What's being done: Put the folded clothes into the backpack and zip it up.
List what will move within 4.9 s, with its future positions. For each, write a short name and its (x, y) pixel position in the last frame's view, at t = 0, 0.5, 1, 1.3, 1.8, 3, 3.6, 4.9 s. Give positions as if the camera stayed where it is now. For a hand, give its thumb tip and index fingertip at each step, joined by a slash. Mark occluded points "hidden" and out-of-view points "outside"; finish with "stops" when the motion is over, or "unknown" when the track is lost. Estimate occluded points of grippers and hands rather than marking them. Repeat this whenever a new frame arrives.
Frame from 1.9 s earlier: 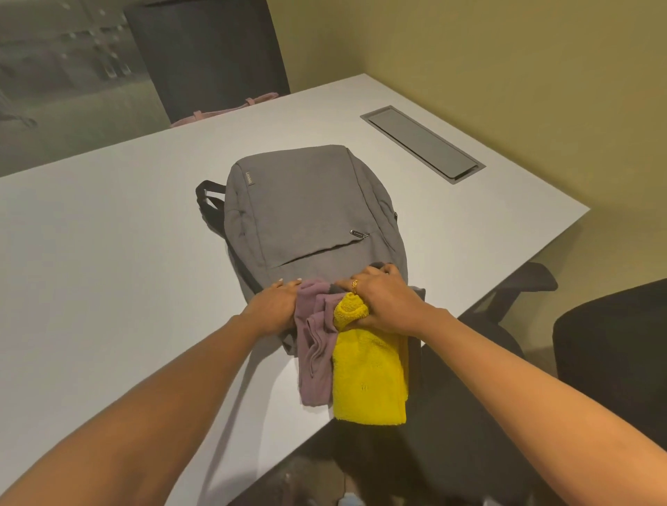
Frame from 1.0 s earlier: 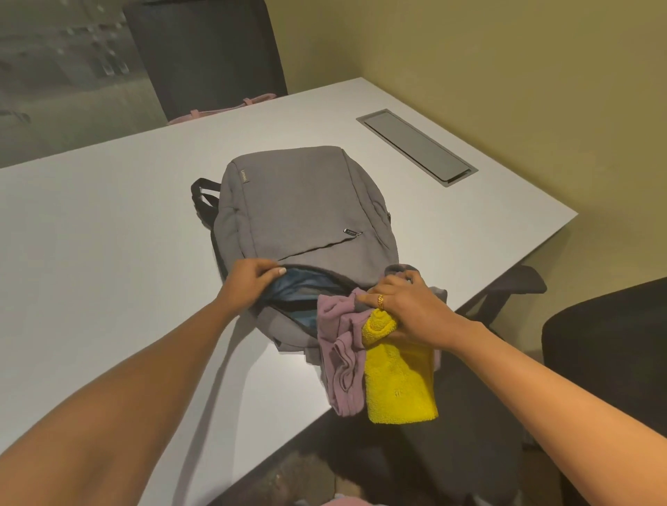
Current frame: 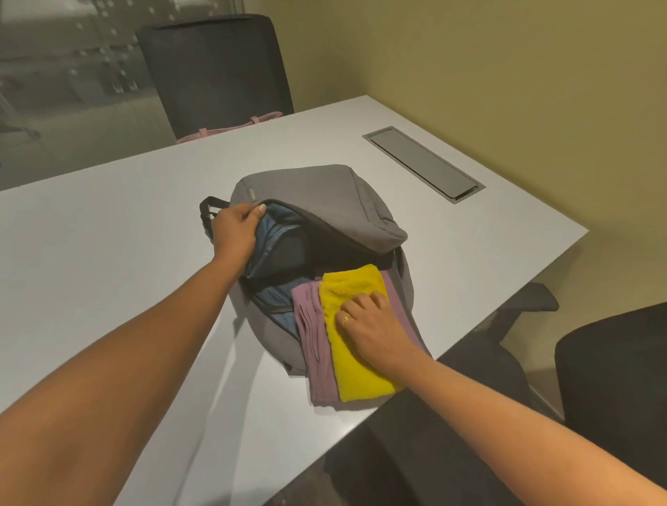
folded yellow and purple clothes: (352, 334) (350, 334) (349, 336) (344, 336) (344, 336) (346, 300) (347, 298) (343, 279)
left hand: (260, 201)/(261, 202) (263, 221)/(263, 225) (262, 221)/(262, 221) (264, 227)/(279, 223) (284, 212)/(282, 213) (268, 210)/(283, 191) (289, 258)/(322, 227) (295, 228)/(324, 208)
right hand: (342, 326)/(339, 317) (350, 314)/(394, 288) (347, 314)/(400, 294) (341, 314)/(392, 296) (346, 311)/(383, 304) (310, 328)/(322, 293) (328, 354)/(315, 301) (338, 316)/(324, 287)

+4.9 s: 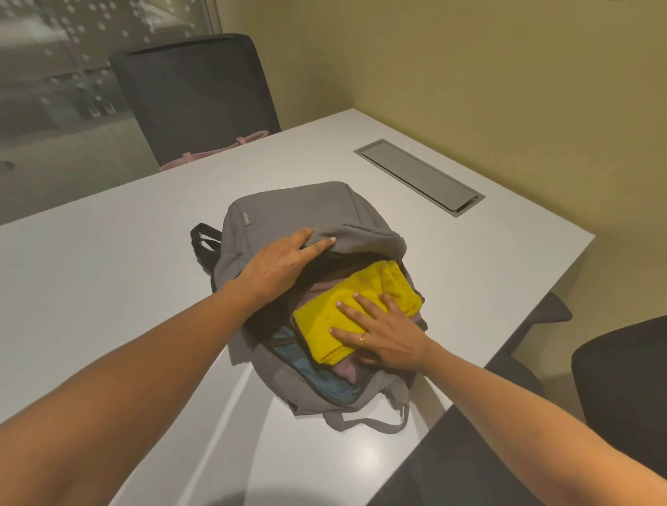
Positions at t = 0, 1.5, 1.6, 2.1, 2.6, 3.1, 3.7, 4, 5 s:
gray backpack: (315, 289) (313, 278) (314, 278) (313, 280) (311, 287) (311, 289) (307, 276) stops
folded yellow and purple clothes: (352, 313) (322, 290) (321, 291) (315, 281) (315, 301) (314, 303) (301, 271) (298, 265) (301, 270)
left hand: (297, 263)/(327, 239) (285, 230)/(313, 193) (288, 220)/(315, 183) (292, 220)/(297, 189) (292, 256)/(284, 211) (287, 242)/(285, 217) (278, 202)/(283, 193) (280, 196)/(284, 188) (286, 223)/(281, 211)
right hand: (351, 355)/(333, 324) (325, 320)/(307, 300) (322, 329)/(306, 303) (295, 304)/(308, 299) (300, 275)/(319, 253) (301, 289)/(323, 271) (290, 260)/(291, 235) (286, 254)/(288, 246) (291, 247)/(300, 253)

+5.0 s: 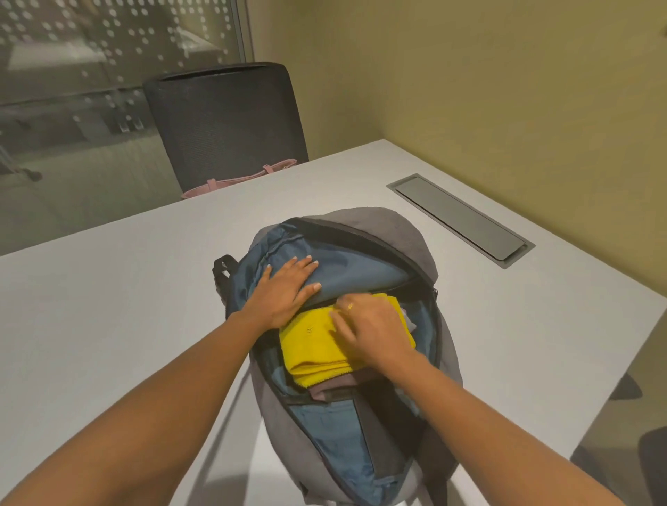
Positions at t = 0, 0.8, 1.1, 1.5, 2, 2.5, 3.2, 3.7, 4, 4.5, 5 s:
gray backpack: (344, 344) (356, 360) (362, 366) (356, 362) (367, 366) (354, 347) (361, 351) (371, 367) (373, 383) (369, 379) (374, 376)
folded yellow and purple clothes: (342, 344) (351, 358) hidden hidden hidden hidden hidden hidden hidden hidden hidden
left hand: (323, 280)/(315, 260) (260, 305)/(273, 269) (286, 422)/(299, 401) (306, 450)/(306, 424) (397, 437)/(366, 374) (381, 472)/(361, 380) (364, 429)/(372, 360) (404, 452)/(396, 393) (461, 439)/(428, 470) (441, 444)/(440, 463) (362, 471)/(359, 495)
right hand: (329, 312)/(337, 315) (431, 310)/(415, 270) (455, 397)/(434, 370) (444, 429)/(419, 404) (479, 335)/(461, 321) (431, 308)/(429, 292) (470, 353)/(475, 376) (459, 449)/(452, 445) (454, 458)/(449, 444) (461, 452)/(447, 430) (467, 447)/(472, 448)

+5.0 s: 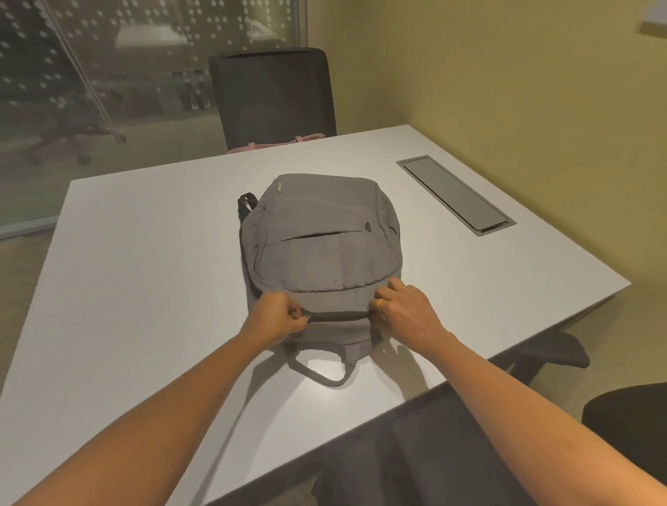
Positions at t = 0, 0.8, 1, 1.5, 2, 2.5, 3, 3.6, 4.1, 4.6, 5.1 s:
gray backpack: (323, 261) (316, 254) (314, 256) (311, 258) (314, 259) (314, 261) (313, 263) (327, 227) (400, 212) (376, 199) (399, 196)
left hand: (303, 318)/(296, 328) (251, 294)/(247, 298) (231, 271)/(224, 277) (229, 236)/(217, 238) (230, 207)/(229, 207) (238, 213)/(235, 218) (232, 290)/(258, 268) (311, 240)/(296, 247) (430, 118)/(417, 138) (349, 71)/(367, 97) (380, 88)/(359, 68)
right hand: (384, 326)/(385, 324) (287, 295)/(296, 296) (284, 300)/(297, 298) (287, 308)/(300, 305) (282, 318)/(292, 314) (280, 324)/(288, 317) (285, 328)/(292, 314) (357, 234)/(349, 226) (360, 193)/(445, 178) (436, 150)/(453, 125) (479, 119)/(490, 90)

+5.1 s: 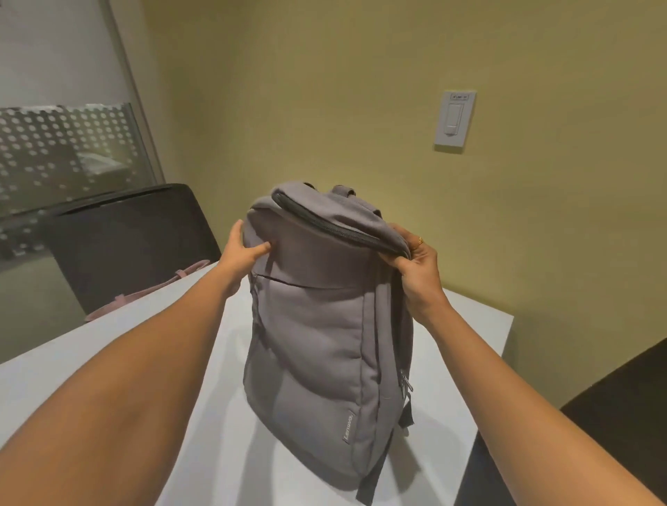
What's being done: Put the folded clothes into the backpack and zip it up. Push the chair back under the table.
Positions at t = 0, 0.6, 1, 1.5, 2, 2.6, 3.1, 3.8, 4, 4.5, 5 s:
gray backpack: (328, 334) (385, 265) (447, 249) (453, 255) (454, 253) (449, 244) stops
black office chair: (623, 417) (623, 417) (623, 417) (623, 417) (623, 417) (623, 417) (623, 417) (623, 417) outside outside outside
left hand: (274, 239)/(244, 221) (329, 172)/(324, 173) (401, 171)/(394, 172) (438, 229)/(413, 210) (445, 247)/(428, 227) (510, 351)/(488, 324) (594, 505)/(556, 449) outside outside outside outside
right hand: (378, 254)/(378, 231) (456, 204)/(465, 180) (514, 198)/(520, 182) (481, 225)/(493, 208) (483, 241)/(498, 220) (527, 347)/(535, 326) (618, 484)/(622, 448) outside outside outside outside

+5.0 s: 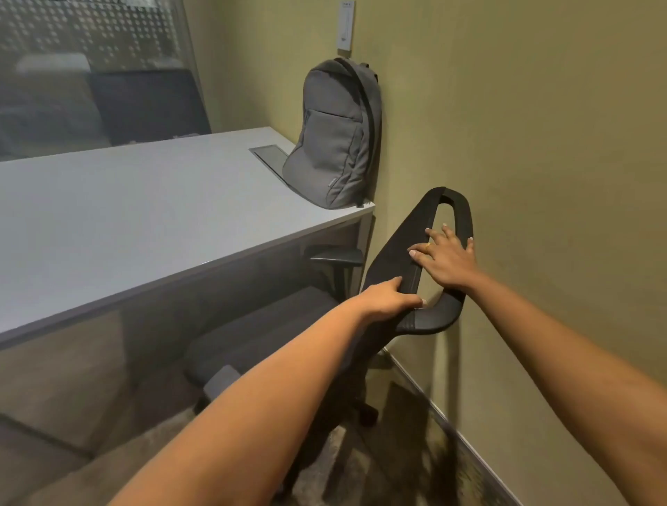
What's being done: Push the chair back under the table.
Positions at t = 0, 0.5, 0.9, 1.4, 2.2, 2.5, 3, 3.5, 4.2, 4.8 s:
black office chair: (401, 292) (373, 351) (398, 359) (402, 361) (367, 335) (356, 321) (326, 285) (302, 255) (300, 228) (301, 230)
left hand: (422, 302)/(397, 280) (356, 332)/(365, 306) (400, 297)/(366, 305) (378, 305)/(345, 297) (352, 275)/(321, 269) (331, 266)/(306, 259) (308, 229)/(285, 246) (293, 203)/(270, 208) (284, 181)/(264, 192) (285, 183)/(265, 191)
right hand: (410, 249)/(406, 246) (406, 273)/(397, 269) (403, 285)/(388, 288) (422, 274)/(424, 291) (384, 252)/(365, 247) (359, 252)/(340, 247) (328, 228)/(315, 229) (308, 208)/(304, 210) (300, 186)/(296, 197) (301, 183)/(293, 184)

